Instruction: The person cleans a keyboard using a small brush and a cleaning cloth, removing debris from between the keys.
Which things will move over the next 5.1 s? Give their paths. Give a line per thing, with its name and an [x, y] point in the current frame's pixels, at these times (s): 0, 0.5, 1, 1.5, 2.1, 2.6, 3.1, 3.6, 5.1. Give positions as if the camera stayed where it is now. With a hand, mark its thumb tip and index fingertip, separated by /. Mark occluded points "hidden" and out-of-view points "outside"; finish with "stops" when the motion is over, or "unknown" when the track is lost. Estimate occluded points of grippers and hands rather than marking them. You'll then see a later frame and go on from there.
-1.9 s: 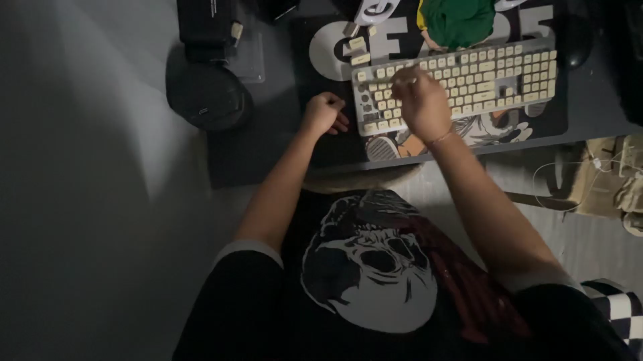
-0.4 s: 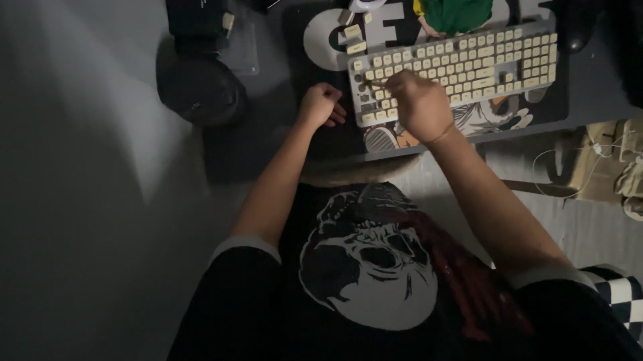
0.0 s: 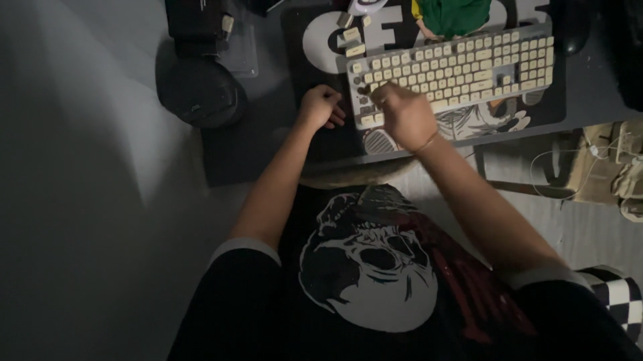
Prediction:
small brush with pale green handle: [382, 94] [386, 92] [390, 96] [383, 102] [380, 92] [383, 86] [382, 85] [374, 65] [384, 88]
right hand: [385, 101]/[379, 99] [386, 93]/[384, 92] [391, 92]/[389, 93] [384, 102]/[376, 101] [387, 95]/[378, 95] [390, 92]/[386, 87] [388, 88]/[384, 84] [370, 68]/[371, 66] [373, 93]/[379, 92]

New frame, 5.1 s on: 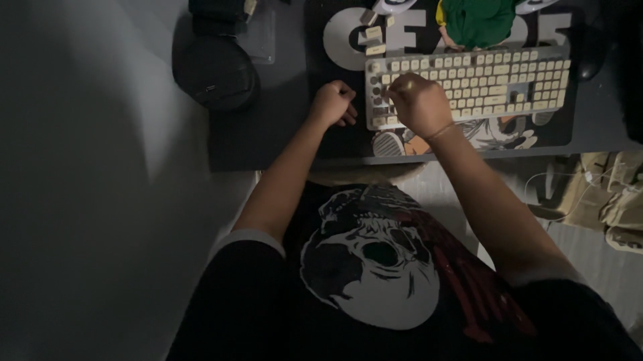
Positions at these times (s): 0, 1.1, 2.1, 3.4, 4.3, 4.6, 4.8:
small brush with pale green handle: [400, 89] [404, 76] [413, 77] [392, 80] [489, 75] [483, 75] [476, 76]
round multicolored cleaning cloth: [476, 19] [476, 19] [476, 19] [476, 19] [476, 19] [476, 19] outside
left hand: [352, 92]/[353, 94] [354, 93]/[355, 96] [355, 92]/[357, 95] [368, 101]/[358, 93] [438, 50]/[447, 27] outside outside
right hand: [388, 93]/[395, 93] [396, 75]/[393, 78] [410, 78]/[405, 81] [385, 85]/[384, 84] [490, 73]/[486, 71] [488, 73]/[485, 73] [481, 74]/[479, 73]

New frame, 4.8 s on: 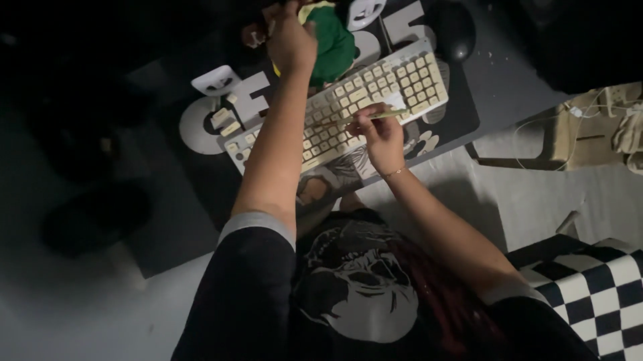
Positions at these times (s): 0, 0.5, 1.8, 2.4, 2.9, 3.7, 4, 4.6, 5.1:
small brush with pale green handle: [360, 118] [355, 122] [309, 160] [310, 160] [310, 161] [309, 164] [310, 163] [312, 166] [313, 167]
round multicolored cleaning cloth: [321, 45] [297, 51] [242, 176] [241, 176] [241, 176] [250, 172] [247, 171] [241, 174] [238, 174]
left hand: [309, 20]/outside [275, 45]/[265, 44] [282, 177]/[280, 167] [278, 172]/[277, 165] [282, 167]/[278, 157] [276, 161]/[279, 163] [276, 164]/[279, 164] [279, 165]/[275, 158] [270, 166]/[268, 162]
right hand: [361, 116]/[361, 114] [356, 121]/[357, 118] [303, 162]/[302, 159] [303, 164]/[302, 161] [302, 163]/[303, 160] [304, 165]/[304, 164] [303, 166]/[302, 164] [306, 167]/[307, 165] [309, 168]/[308, 167]

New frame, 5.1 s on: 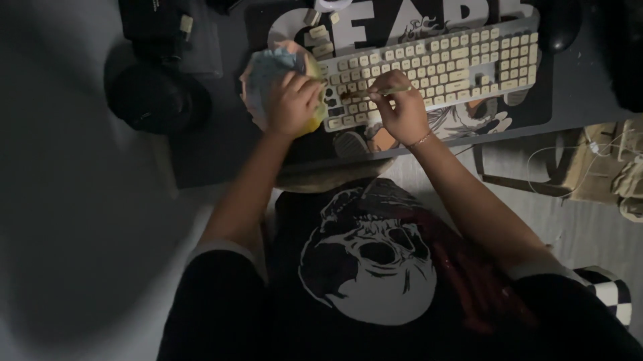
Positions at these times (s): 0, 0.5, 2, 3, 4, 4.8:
small brush with pale green handle: [378, 92] [384, 94] [390, 98] [388, 99] [385, 99] [396, 70]
round multicolored cleaning cloth: [282, 88] [286, 91] [296, 90] [295, 88] [297, 88] [286, 45]
left hand: [318, 91]/[317, 86] [318, 111]/[322, 103] [320, 102]/[323, 98] [328, 92]/[332, 81] [319, 99]/[322, 100] [358, 65]/[359, 60]
right hand: [372, 93]/[374, 90] [377, 93]/[378, 93] [381, 98]/[383, 95] [380, 97]/[383, 97] [380, 103]/[378, 97] [409, 65]/[403, 72]

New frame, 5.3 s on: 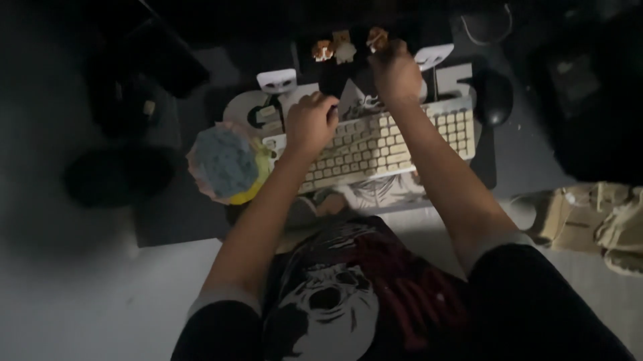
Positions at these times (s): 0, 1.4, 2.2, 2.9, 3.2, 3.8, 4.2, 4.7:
small brush with pale green handle: [347, 146] [347, 146] [360, 169] [340, 177] [325, 204] [314, 184] [327, 186] [328, 193]
round multicolored cleaning cloth: [229, 162] [229, 162] [232, 203] [221, 204] [219, 203] [217, 206] [219, 205] [223, 204]
left hand: [334, 110]/[335, 103] [303, 126]/[302, 120] [253, 194]/[256, 178] stops
right hand: [372, 58]/[392, 44] [400, 41]/[408, 24] [356, 174]/[356, 168] [330, 182]/[327, 182] [316, 205]/[314, 202] [303, 187]/[305, 186] [317, 190]/[326, 193] [316, 197]/[313, 197]

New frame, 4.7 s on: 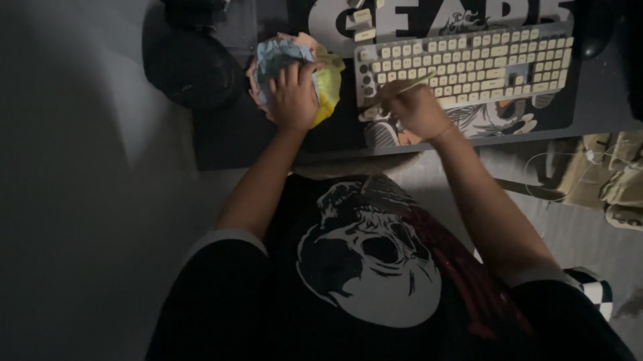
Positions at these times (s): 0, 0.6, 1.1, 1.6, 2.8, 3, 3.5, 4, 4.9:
small brush with pale green handle: [401, 92] [411, 151] [437, 139] [406, 131] [477, 119] [452, 123] [415, 133] [406, 129] [393, 124]
round multicolored cleaning cloth: [295, 80] [295, 78] [306, 79] [337, 99] [352, 130] [354, 130] [332, 117] [291, 108] [287, 106]
left hand: [310, 84]/[312, 63] [307, 83]/[310, 66] [302, 79]/[306, 69] [327, 102]/[335, 94] [353, 137]/[365, 127] [353, 136]/[366, 125] [323, 118]/[331, 106] [292, 99]/[292, 89] [315, 66]/[311, 61]
right hand: [388, 95]/[383, 95] [405, 150]/[396, 139] [428, 134]/[428, 124] [394, 129]/[390, 118] [468, 116]/[471, 107] [446, 118]/[447, 111] [402, 133]/[405, 125] [397, 123]/[391, 115] [385, 120]/[378, 112]

